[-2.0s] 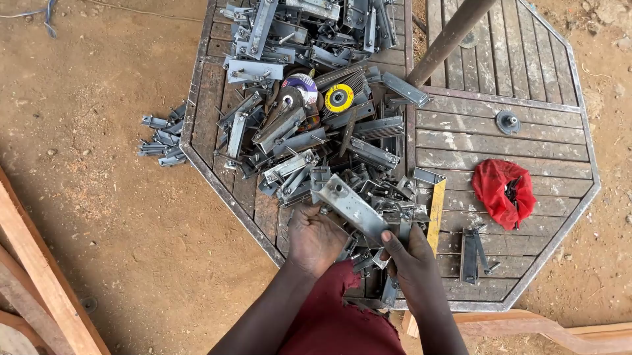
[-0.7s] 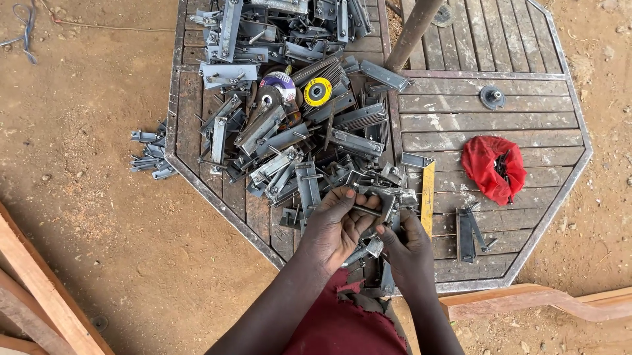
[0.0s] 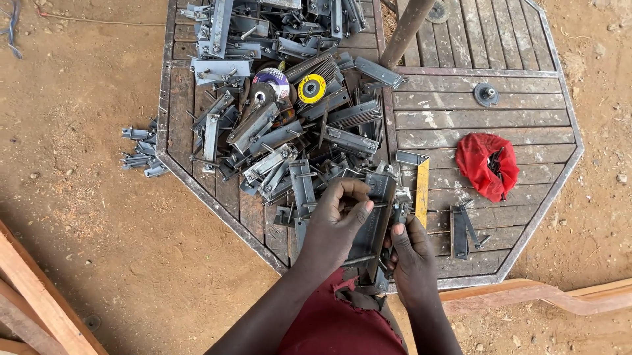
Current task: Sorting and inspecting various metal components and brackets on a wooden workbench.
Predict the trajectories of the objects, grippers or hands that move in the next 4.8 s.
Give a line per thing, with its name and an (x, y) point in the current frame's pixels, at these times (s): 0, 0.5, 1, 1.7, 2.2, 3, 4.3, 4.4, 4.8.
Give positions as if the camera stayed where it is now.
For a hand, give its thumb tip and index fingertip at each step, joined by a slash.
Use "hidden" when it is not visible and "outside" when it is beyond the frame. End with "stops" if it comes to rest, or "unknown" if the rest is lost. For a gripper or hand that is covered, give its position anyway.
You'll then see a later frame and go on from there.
wide grey steel angle bracket with bolts: (373, 225) (369, 250) (373, 244) (361, 208) (371, 211) (391, 217) (377, 216) (380, 216) (366, 209)
narrow dark steel bracket with bolts: (393, 242) (390, 240) (405, 232) (424, 243) (427, 242) (434, 250) (411, 244) (415, 244) (419, 241)
left hand: (369, 205)/(368, 192) (359, 235)/(357, 162) (375, 231)/(363, 201) (352, 206)/(327, 184) (360, 211)/(336, 188) (355, 194)/(351, 190) (326, 187)/(324, 187) (335, 198)/(335, 207) (365, 210)/(362, 214)
right hand: (397, 225)/(388, 232) (387, 225)/(374, 229) (391, 236)/(387, 235) (370, 253)/(410, 231) (382, 249)/(412, 234) (437, 233)/(431, 241) (408, 231)/(422, 233) (411, 232)/(426, 234) (392, 238)/(405, 231)

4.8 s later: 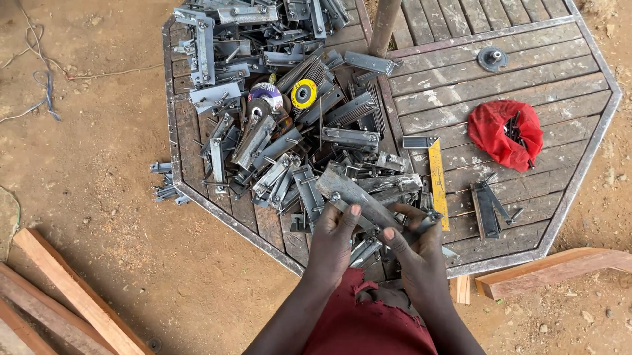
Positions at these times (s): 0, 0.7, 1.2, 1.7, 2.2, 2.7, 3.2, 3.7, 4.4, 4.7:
wide grey steel angle bracket with bolts: (360, 205) (339, 198) (317, 204) (316, 200) (360, 222) (366, 222) (366, 222) (368, 224) (366, 229) (364, 229)
narrow dark steel bracket with bolts: (420, 229) (417, 243) (406, 241) (407, 241) (396, 220) (400, 225) (395, 221) (397, 230) (391, 237) (387, 239)
left hand: (357, 206)/(360, 211) (325, 209)/(316, 218) (279, 195)/(313, 175) (279, 190)/(310, 171) (335, 194)/(356, 200) (339, 192)/(359, 196) (339, 199)/(349, 195) (341, 200)/(352, 197) (338, 204)/(362, 199) (335, 204)/(356, 200)
right hand: (389, 231)/(405, 221) (425, 219)/(401, 228) (410, 218)/(395, 237) (413, 218)/(393, 228) (399, 184)/(377, 183) (402, 191)/(379, 191) (397, 191)/(377, 197) (400, 199)/(381, 205) (396, 207)/(376, 212) (392, 207)/(372, 214)

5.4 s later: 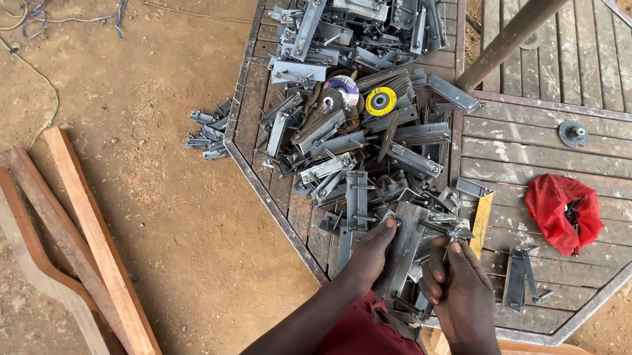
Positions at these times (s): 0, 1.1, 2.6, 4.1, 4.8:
wide grey steel angle bracket with bolts: (403, 250) (436, 228) stops
narrow dark steel bracket with bolts: (439, 271) (424, 261) (450, 277) (429, 280) (433, 278)
grey steel bracket with two long bolts: (357, 199) (357, 199) (357, 199) (360, 194) (448, 195)
blue-grey steel plate with upright bolts: hidden (307, 208) (305, 225) stops
left hand: (391, 222)/(395, 222) (330, 213)/(327, 214) (357, 245)/(350, 251) (367, 202)/(348, 196) (431, 200)/(424, 196)
right hand: (452, 245)/(432, 245) (427, 238)/(419, 236) (462, 249)/(452, 245) (435, 252)/(434, 253) (440, 252)/(437, 253)

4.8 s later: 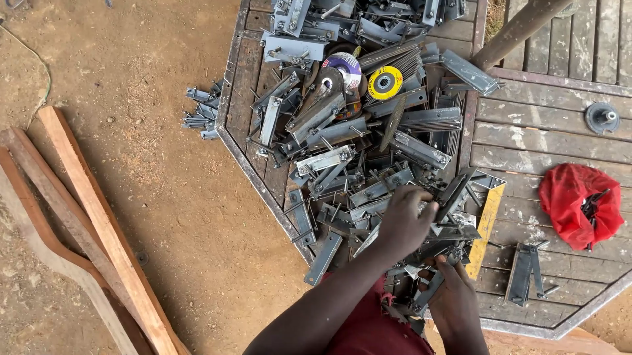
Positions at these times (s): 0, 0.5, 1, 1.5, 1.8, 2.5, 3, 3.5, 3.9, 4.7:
narrow dark steel bracket with bolts: (433, 286) (419, 279) (428, 287) (417, 277) (414, 269) (430, 295) (468, 293) (452, 284) (448, 278) (452, 290)
grey steel angle bracket with bolts: hidden hidden (374, 188) (337, 200) (379, 207) (378, 219) (316, 211) (337, 222) (417, 263) (426, 277)
left hand: (435, 204)/(427, 198) (378, 192)/(374, 183) (385, 192)/(370, 194) (321, 186)/(342, 199) (365, 191)/(367, 188) (371, 211)/(368, 202) (310, 205)/(319, 208) (324, 206)/(342, 214) (416, 245)/(422, 247) (345, 212)/(343, 197)
right hand: (441, 258)/(439, 259) (427, 249)/(424, 252) (435, 261)/(430, 258) (407, 253)/(407, 269) (392, 251)/(391, 241) (429, 270)/(424, 270) (470, 268)/(464, 269) (460, 261)/(452, 264) (431, 265)/(443, 272) (432, 276)/(448, 289)

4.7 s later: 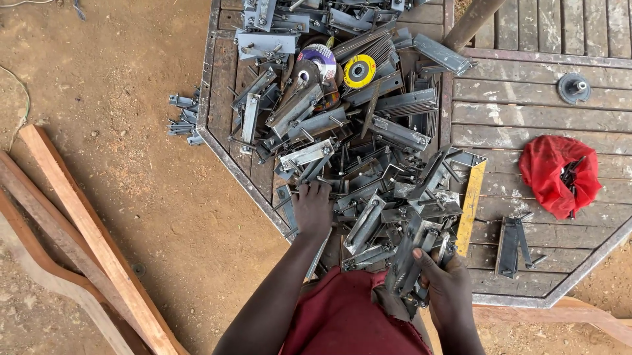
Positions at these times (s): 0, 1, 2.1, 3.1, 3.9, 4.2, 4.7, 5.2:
narrow dark steel bracket with bolts: (436, 264) (433, 259) (447, 275) (450, 258) (447, 284) (446, 286) (440, 290) (441, 292)
grey steel angle bracket with bolts: (411, 254) (409, 251) (423, 256) (431, 243) (433, 265) (431, 268) (426, 272) (427, 274)
dark steel plate with two long bolts: hidden hidden (330, 161) (389, 209) (407, 245) (403, 245) (397, 250) (397, 252)
left hand: (331, 202)/(328, 187) (325, 195)/(325, 199) (333, 154)/(335, 161) (392, 219)/(394, 194) (429, 219)/(424, 221) (425, 220)/(420, 222) (422, 226)/(414, 230) (422, 230)/(416, 233)
right hand: (416, 253)/(432, 264) (417, 247)/(433, 259) (439, 255)/(454, 264) (451, 240)/(461, 254) (449, 263)/(453, 264) (447, 266)/(450, 267) (444, 268)/(446, 269) (445, 271)/(449, 273)

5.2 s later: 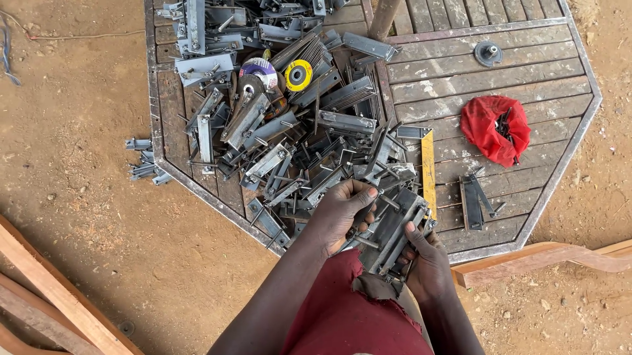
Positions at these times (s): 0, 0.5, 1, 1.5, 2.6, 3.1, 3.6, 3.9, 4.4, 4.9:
grey steel angle bracket with bolts: (394, 234) (396, 235) (399, 233) (395, 232) (384, 232) (385, 236) (388, 240) (386, 244) (380, 235) (360, 208)
dark steel plate with two long bolts: (359, 217) (362, 217) (363, 212) (361, 212) (364, 217) (363, 222) (365, 228) (365, 233) (366, 229) (348, 209)
left hand: (375, 191)/(372, 195) (375, 193)/(372, 197) (371, 186)/(388, 186) (372, 185)/(384, 190) (368, 178)/(371, 195) (372, 182)/(370, 198) (375, 190)/(384, 200) (377, 193)/(372, 199) (363, 198)/(368, 199) (318, 184)/(328, 183)
right hand: (408, 226)/(413, 227) (411, 228)/(415, 230) (413, 225)/(417, 227) (409, 224)/(414, 224) (398, 220)/(405, 227) (398, 221)/(401, 225) (402, 230)/(405, 231) (397, 235)/(408, 238) (392, 221)/(401, 228) (393, 222)/(387, 213)

